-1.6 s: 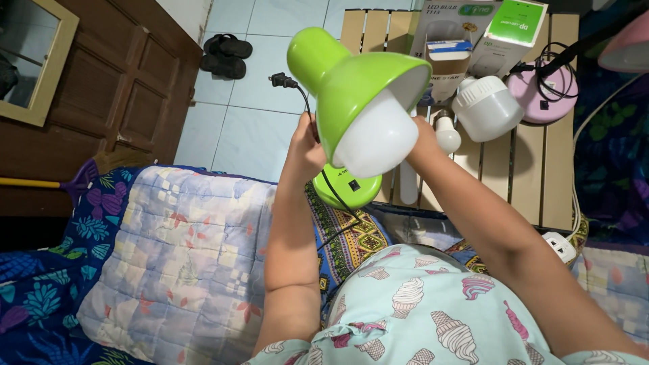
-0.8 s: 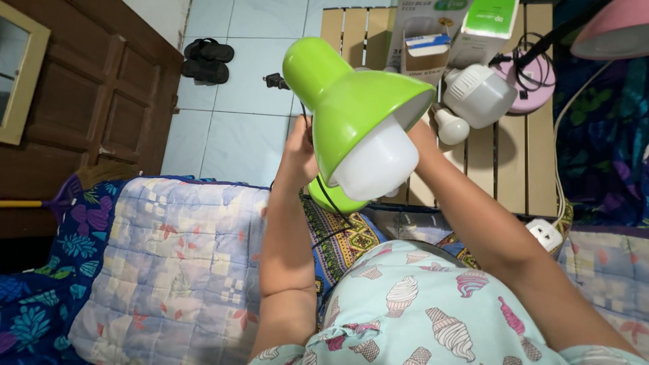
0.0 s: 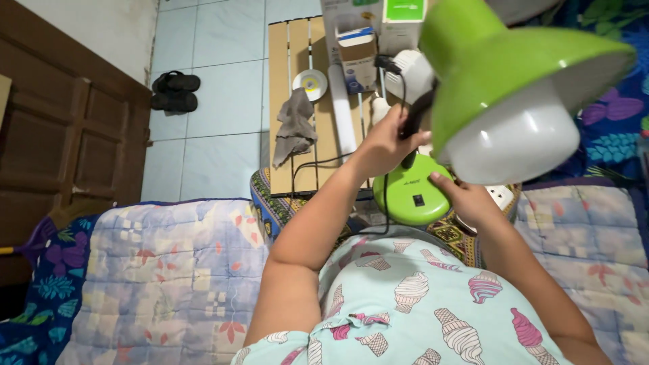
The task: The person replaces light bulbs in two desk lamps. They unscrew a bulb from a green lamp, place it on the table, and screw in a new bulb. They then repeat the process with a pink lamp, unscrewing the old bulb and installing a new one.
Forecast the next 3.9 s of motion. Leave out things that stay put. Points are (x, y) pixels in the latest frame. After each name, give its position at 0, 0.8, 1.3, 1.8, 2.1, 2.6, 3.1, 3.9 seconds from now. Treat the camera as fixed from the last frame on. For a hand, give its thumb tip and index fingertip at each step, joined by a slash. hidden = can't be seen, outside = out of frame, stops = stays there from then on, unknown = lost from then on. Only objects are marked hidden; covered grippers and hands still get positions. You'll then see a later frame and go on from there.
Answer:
green desk lamp: (487, 112) (457, 138) (474, 135) (484, 113) (488, 83) stops
black lamp power cord: (385, 177) (408, 156) (413, 144) (413, 144) (414, 143) (414, 142) (379, 155) (347, 180)
left hand: (425, 136)/(414, 123) (441, 119)/(433, 108) (445, 124)/(427, 108) (439, 120)/(432, 108) (442, 118)/(434, 106) (443, 120)/(430, 108) (347, 105)/(360, 117) (333, 147)/(348, 151)
right hand: (433, 177)/(433, 165) (428, 140)/(450, 107) (482, 141)/(548, 100) (458, 148)/(543, 127) (474, 111)/(588, 37) (470, 125)/(570, 76) (444, 175)/(460, 160) (387, 195)/(384, 174)

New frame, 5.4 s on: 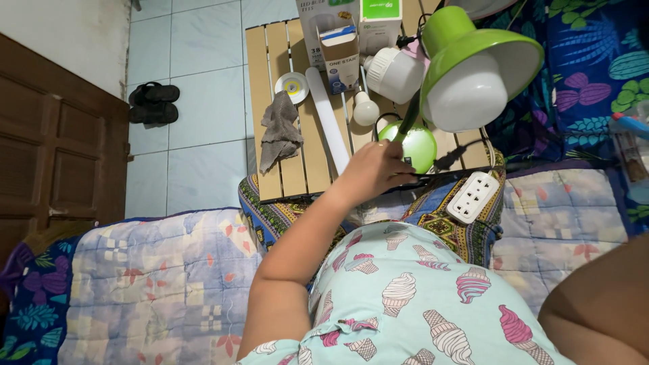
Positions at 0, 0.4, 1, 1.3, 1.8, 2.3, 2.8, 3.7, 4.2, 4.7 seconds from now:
black lamp power cord: (426, 174) (455, 149) outside outside (413, 63) (394, 151) (399, 141) (391, 101) (391, 79) (389, 94)
left hand: (413, 182)/(411, 172) (451, 164)/(443, 153) (388, 58)/(391, 30) outside (342, 11)/outside (335, 155)/(335, 146) (418, 203)/(425, 190) (455, 139)/(461, 131) (419, 154)/(428, 152) outside
right hand: (619, 138)/(616, 133) outside outside (485, 68)/(470, 23) (450, 164)/(450, 109) (497, 184)/(476, 178) (581, 177)/(571, 177) (626, 19)/(620, 20) outside unknown

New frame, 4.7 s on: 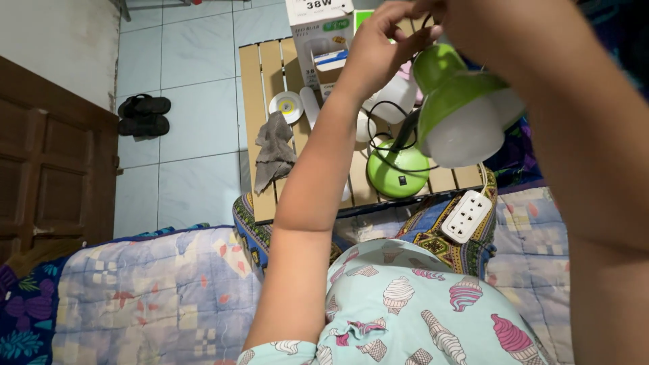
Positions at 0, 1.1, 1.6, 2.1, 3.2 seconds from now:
black lamp power cord: (390, 130) (390, 134) (384, 138) (390, 134) (398, 146)
left hand: (435, 31)/(426, 7) (345, 184)/(357, 170) (385, 200)/(396, 194) (404, 185)/(409, 178) (381, 164)/(381, 134)

